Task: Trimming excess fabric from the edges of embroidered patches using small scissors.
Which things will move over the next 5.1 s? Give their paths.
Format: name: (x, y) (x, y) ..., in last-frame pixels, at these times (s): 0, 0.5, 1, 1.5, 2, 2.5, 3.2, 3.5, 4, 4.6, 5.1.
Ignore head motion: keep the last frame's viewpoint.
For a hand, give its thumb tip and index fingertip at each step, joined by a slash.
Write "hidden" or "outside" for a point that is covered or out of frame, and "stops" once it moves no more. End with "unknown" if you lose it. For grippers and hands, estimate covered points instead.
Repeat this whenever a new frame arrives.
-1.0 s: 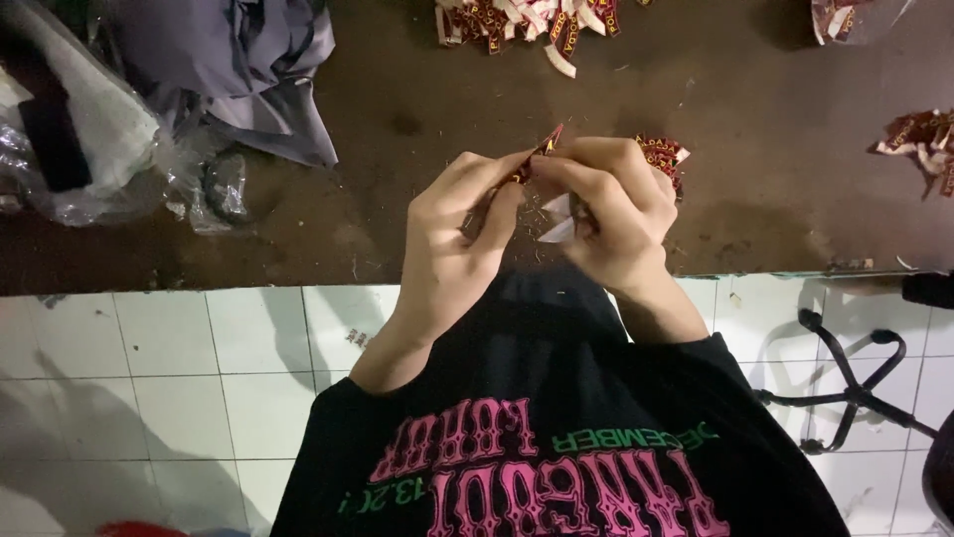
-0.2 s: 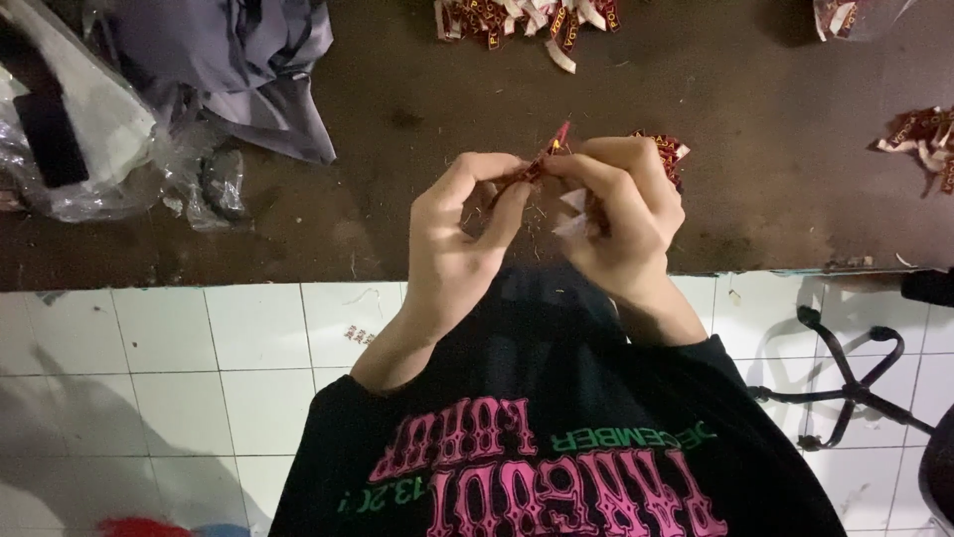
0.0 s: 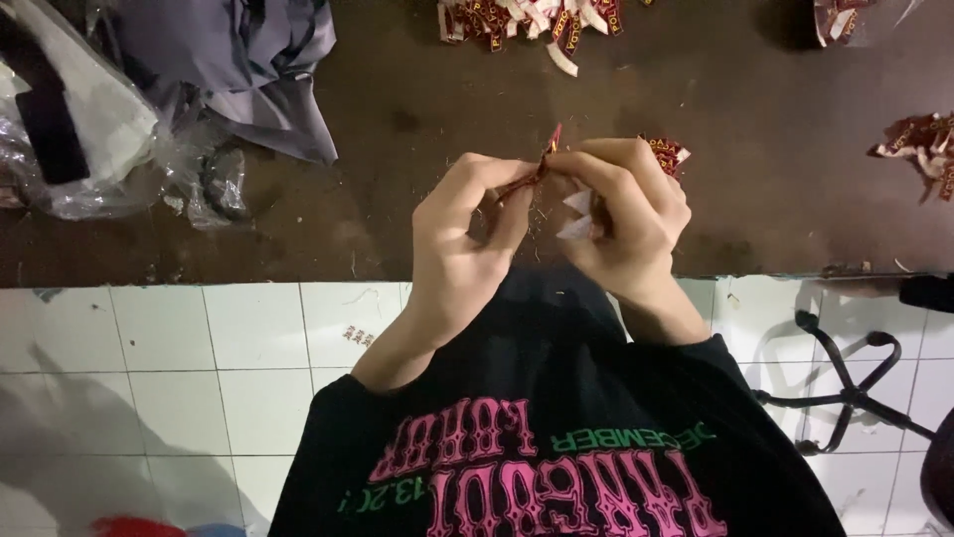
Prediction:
red-edged POLDA embroidered patch: (538, 169) (528, 174) (536, 176) (528, 165) (523, 169) (552, 169) (547, 167) (567, 179) (542, 180) (561, 169) (551, 182)
small thread snip scissors: (590, 216) (568, 256) (587, 219) (573, 182) (643, 177) (656, 161) (594, 199) (652, 155) (609, 206) (599, 222) (570, 224)
left hand: (527, 186)/(535, 168) (536, 182)/(531, 168) (529, 187)/(534, 170) (524, 172)/(530, 161) (519, 175)/(527, 152) (514, 182)/(542, 163) (519, 183)/(532, 167) (535, 190)/(542, 174) (512, 170)/(526, 157) (516, 167)/(523, 156) (518, 220)/(524, 215)
right hand: (561, 171)/(552, 164) (568, 237)/(545, 194) (565, 178)/(550, 165) (547, 155)/(560, 164) (605, 167)/(589, 150) (617, 157)/(636, 120) (561, 203)/(586, 198) (587, 171)/(593, 161) (571, 211)/(605, 195) (567, 232)/(605, 204) (559, 240)/(574, 214)

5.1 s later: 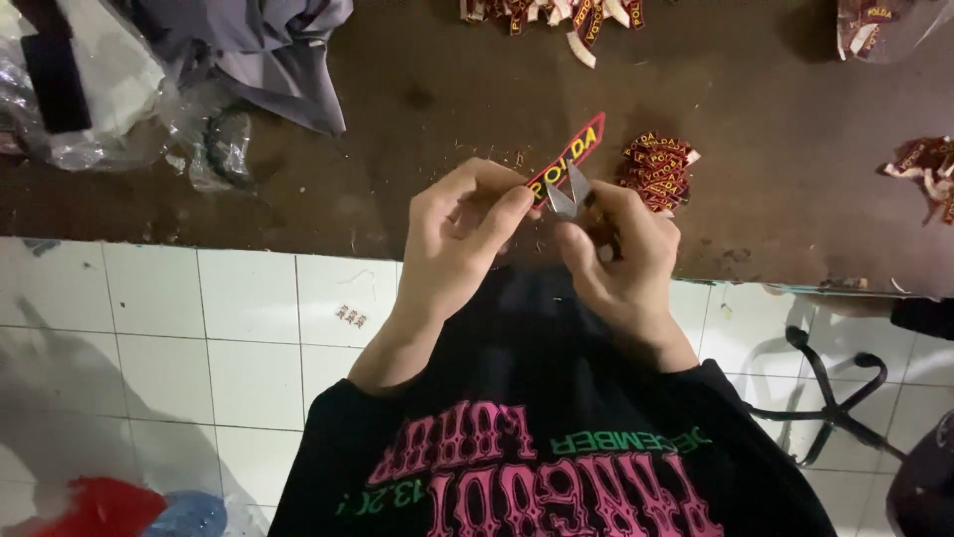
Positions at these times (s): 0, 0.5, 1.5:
red-edged POLDA embroidered patch: (565, 160) (585, 181) (618, 160)
small thread snip scissors: (578, 209) (607, 222) (634, 235)
left hand: (529, 196)/(535, 192) (539, 204)/(548, 199) (562, 192)/(574, 177)
right hand: (566, 224)/(584, 199) (589, 229)/(591, 206) (593, 203)/(614, 196)

